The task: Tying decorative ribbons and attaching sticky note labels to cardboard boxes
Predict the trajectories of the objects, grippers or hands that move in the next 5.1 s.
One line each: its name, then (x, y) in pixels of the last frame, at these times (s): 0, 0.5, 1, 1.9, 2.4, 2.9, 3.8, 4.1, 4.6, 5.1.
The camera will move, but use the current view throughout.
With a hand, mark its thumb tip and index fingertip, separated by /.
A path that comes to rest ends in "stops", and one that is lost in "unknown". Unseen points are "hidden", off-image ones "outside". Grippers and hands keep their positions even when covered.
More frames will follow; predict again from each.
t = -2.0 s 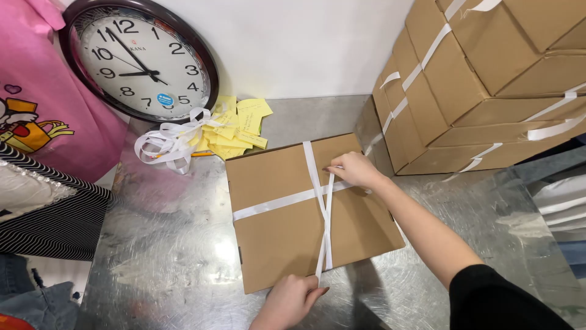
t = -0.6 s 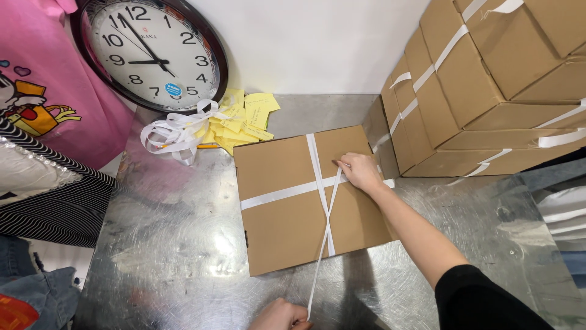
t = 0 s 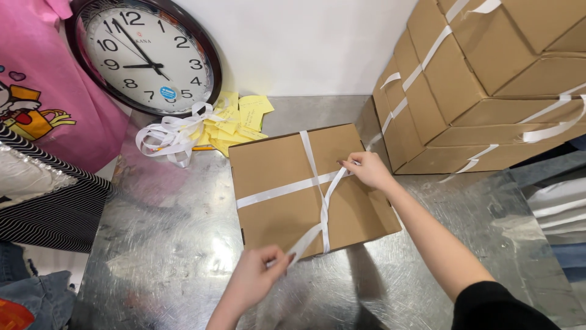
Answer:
white satin ribbon: (324, 209) (325, 204) (325, 195) (326, 191) (322, 193) (320, 196) (335, 196) stops
left hand: (291, 257)/(286, 276) (298, 213)/(296, 223) (302, 202)/(301, 196) (262, 172)/(252, 144) (317, 231)/(321, 203) (321, 214)/(329, 224) (320, 202)/(325, 215) (329, 200)/(338, 210) (343, 203)/(350, 212) (333, 202)/(340, 215)
right hand: (339, 162)/(351, 175) (349, 191)/(344, 167) (314, 211)/(321, 219) (323, 210)/(322, 227) (320, 218)/(318, 222) (338, 189)/(328, 190) (377, 166)/(384, 170) (388, 168)/(386, 170) (373, 155)/(374, 157) (376, 166)/(380, 167)

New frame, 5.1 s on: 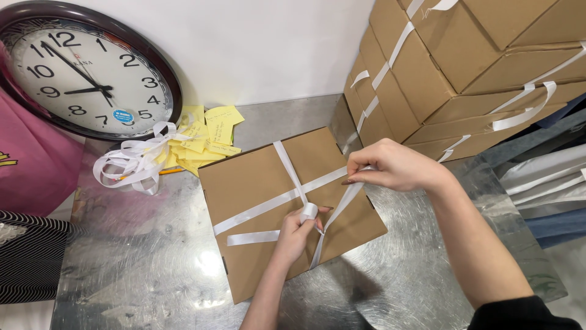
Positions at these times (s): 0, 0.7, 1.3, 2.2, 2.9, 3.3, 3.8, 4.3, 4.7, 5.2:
white satin ribbon: (316, 217) (313, 221) (309, 219) (307, 219) (309, 230) (305, 231) (303, 232) (302, 235) (302, 246) (292, 241)
left hand: (313, 218)/(321, 232) (313, 220)/(318, 235) (304, 215)/(317, 220) (299, 219)/(303, 203) (295, 251)/(299, 263) (298, 260)/(295, 272) (295, 267)/(297, 280) (296, 266)/(294, 279) (295, 263)/(298, 278) (284, 232)/(293, 226)
right hand: (350, 181)/(355, 181) (326, 164)/(330, 165) (321, 218)/(312, 214) (311, 212)/(313, 226) (316, 201)/(319, 217) (311, 202)/(305, 211) (309, 202)/(305, 212) (302, 207)/(298, 214) (291, 222)/(294, 228) (299, 230)/(297, 231)

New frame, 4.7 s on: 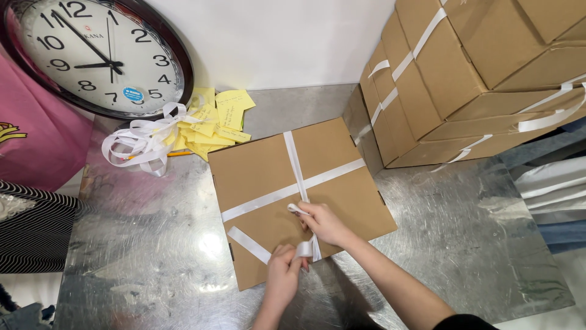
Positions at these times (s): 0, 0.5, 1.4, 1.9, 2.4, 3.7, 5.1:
white satin ribbon: (310, 238) (300, 233) (307, 221) (309, 222) (310, 224) stops
left hand: (303, 256)/(305, 270) (293, 224)/(302, 218) (290, 225)/(291, 227) (302, 228)/(295, 234) (296, 227)/(295, 237) (298, 234)/(301, 235) (293, 221)/(298, 249)
right hand: (301, 214)/(303, 220) (308, 222)/(306, 223) (302, 230)/(300, 215) (306, 210)/(304, 212) (306, 214)/(299, 213) (321, 220)/(297, 209) (319, 210)/(325, 213)

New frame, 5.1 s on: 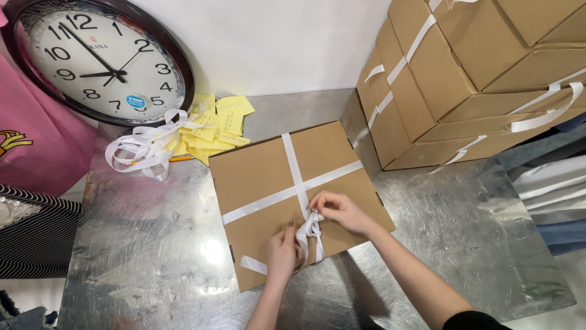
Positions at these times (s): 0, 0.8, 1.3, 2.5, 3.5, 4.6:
left hand: (292, 222)/(297, 249) (300, 260)/(304, 275) (298, 269)/(306, 279) (282, 245)/(287, 255) (230, 217)/(236, 224) (222, 218)/(229, 237)
right hand: (318, 211)/(324, 214) (316, 182)/(326, 188) (315, 179)/(323, 186) (350, 218)/(361, 225) (355, 181)/(356, 181) (358, 183)/(366, 177)

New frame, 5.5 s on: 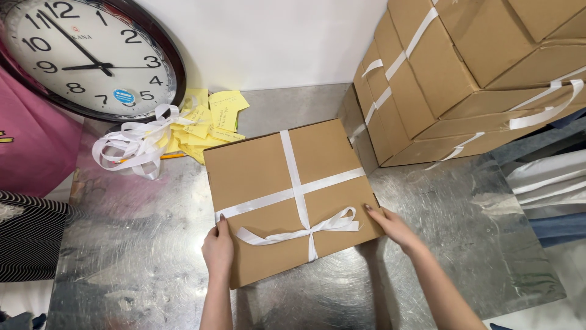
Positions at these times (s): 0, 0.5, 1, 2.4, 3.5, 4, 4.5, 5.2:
brown cardboard box: (294, 200) (295, 200) (296, 200) (298, 201) (331, 223) (336, 223) (330, 211) (343, 207)
left hand: (220, 218)/(231, 231) (218, 211)/(230, 224) (217, 208)/(230, 217) (223, 215)/(243, 232) (281, 277)/(269, 262) (291, 282)/(272, 264) (281, 279)/(257, 265) (159, 247)/(141, 236)
right hand: (367, 209)/(368, 211) (376, 216)/(369, 212) (382, 218)/(374, 210) (384, 210)/(378, 207) (415, 253)/(410, 245) (421, 255)/(416, 244) (412, 238)/(417, 232) (193, 199)/(188, 185)

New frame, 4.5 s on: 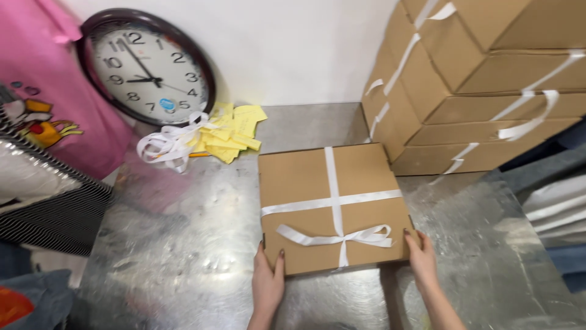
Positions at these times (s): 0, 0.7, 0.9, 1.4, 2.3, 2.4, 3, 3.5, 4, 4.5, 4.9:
brown cardboard box: (333, 208) (346, 206) stops
pile of yellow sticky notes: (231, 132) (231, 132) (231, 132) (235, 129) (236, 130) (238, 130) (241, 132) (237, 133) (238, 132) (239, 133) (242, 135)
left hand: (280, 254)/(261, 243) (182, 221)/(169, 211) (176, 214)/(157, 202) stops
right hand: (407, 234)/(415, 232) (214, 178)/(211, 166) (208, 169)/(204, 156) (221, 159)/(224, 150) (228, 145)/(233, 146) (226, 146)/(232, 138) (220, 135)/(224, 135) (229, 122)/(230, 127) (240, 113)/(240, 120) (240, 108)/(238, 110) (222, 109)/(219, 111)

